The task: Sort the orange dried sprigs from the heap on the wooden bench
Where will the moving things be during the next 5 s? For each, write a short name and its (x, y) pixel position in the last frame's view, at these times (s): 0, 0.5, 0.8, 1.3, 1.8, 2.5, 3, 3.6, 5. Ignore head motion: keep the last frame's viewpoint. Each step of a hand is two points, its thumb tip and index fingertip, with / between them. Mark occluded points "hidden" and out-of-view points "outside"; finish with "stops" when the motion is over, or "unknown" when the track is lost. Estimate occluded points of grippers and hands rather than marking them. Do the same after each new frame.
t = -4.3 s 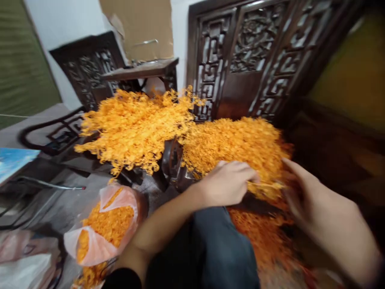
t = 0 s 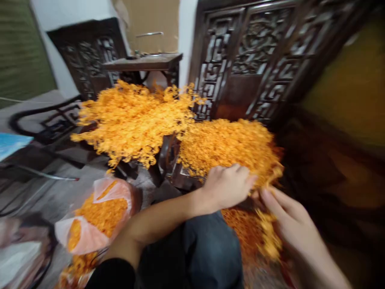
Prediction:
long orange dried sprig bunch: (268, 215) (244, 202) (251, 199) (246, 212) (238, 220) (251, 215) (312, 218) (276, 250) hidden
left hand: (256, 177)/(244, 178) (240, 179)/(238, 179) (249, 187)/(245, 181) (249, 179)/(258, 174) (257, 172)/(245, 177) (251, 163)/(236, 175) (267, 196)/(264, 186) (244, 223)/(242, 221) (215, 141)/(216, 154)
right hand: (268, 193)/(266, 195) (252, 175)/(234, 170) (260, 168)/(244, 172) (245, 174)/(245, 195) (238, 196)/(244, 209) (241, 200)/(238, 204) (290, 189)/(297, 207) (251, 237)/(268, 250) (242, 135)/(240, 132)

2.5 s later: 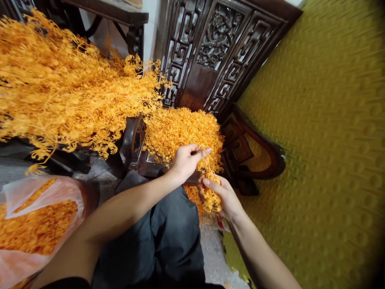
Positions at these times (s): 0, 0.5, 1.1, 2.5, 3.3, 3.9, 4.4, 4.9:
long orange dried sprig bunch: (210, 189) (245, 183) (224, 211) hidden hidden hidden hidden hidden
left hand: (212, 148)/(199, 158) (221, 173)/(218, 165) (204, 197)/(202, 195) (181, 128)/(182, 140) (182, 130)/(181, 136) (184, 137)/(184, 146) (188, 138)/(185, 144) (185, 135)/(183, 141)
right hand: (203, 179)/(200, 182) (234, 165)/(237, 177) (209, 206)/(219, 212) (202, 123)/(200, 120) (186, 131)/(181, 123) (204, 123)/(202, 122) (187, 123)/(185, 115) (181, 118)/(181, 123)

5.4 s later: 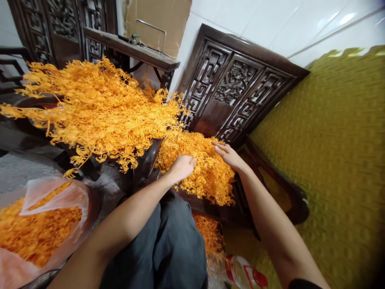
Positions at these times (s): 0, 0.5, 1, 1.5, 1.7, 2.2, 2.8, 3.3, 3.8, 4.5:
left hand: (197, 159)/(195, 168) (201, 176)/(199, 176) (209, 170)/(200, 167) (205, 151)/(200, 159) (210, 148)/(203, 156) (218, 154)/(215, 160) (203, 153)/(199, 160) (201, 154)/(196, 163) (200, 158)/(194, 166) (206, 153)/(200, 162)
right hand: (216, 146)/(215, 145) (207, 177)/(200, 159) (225, 149)/(223, 147) (226, 150)/(222, 145) (222, 148)/(228, 137) (226, 142)/(218, 144) (225, 146)/(221, 145) (210, 152)/(207, 148) (213, 153)/(210, 150) (226, 148)/(222, 145)

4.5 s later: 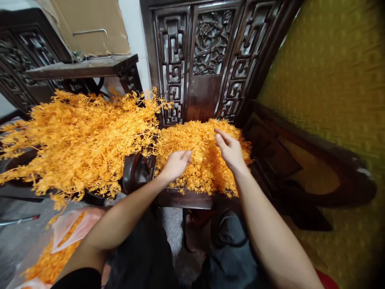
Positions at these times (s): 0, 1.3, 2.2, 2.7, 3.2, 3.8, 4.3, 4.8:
small bunch of thin orange stems: hidden (197, 164) (186, 159) (188, 154) (190, 164) (182, 155) (184, 157) (187, 153)
left hand: (191, 151)/(189, 162) (195, 144)/(195, 154) (187, 149)/(185, 157) (185, 148)/(184, 157) (190, 155)/(185, 165) (183, 147)/(180, 153) (186, 149)/(182, 157) (179, 143)/(178, 152)
right hand: (215, 136)/(213, 131) (196, 140)/(199, 147) (210, 136)/(217, 140) (198, 142)/(196, 131) (213, 133)/(218, 140) (208, 133)/(209, 129) (220, 130)/(221, 131) (196, 148)/(195, 142)

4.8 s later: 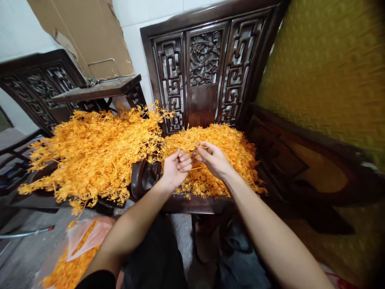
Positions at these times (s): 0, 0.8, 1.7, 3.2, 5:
small bunch of thin orange stems: (189, 158) (188, 167) (203, 157) (203, 156) hidden
left hand: (182, 149)/(180, 157) (180, 150)/(178, 161) (197, 160)/(200, 171) (201, 158)/(197, 157) (195, 207)/(185, 193)
right hand: (196, 152)/(196, 147) (191, 149)/(196, 148) (231, 135)/(220, 131) (221, 136)/(206, 141) (221, 270)/(220, 233)

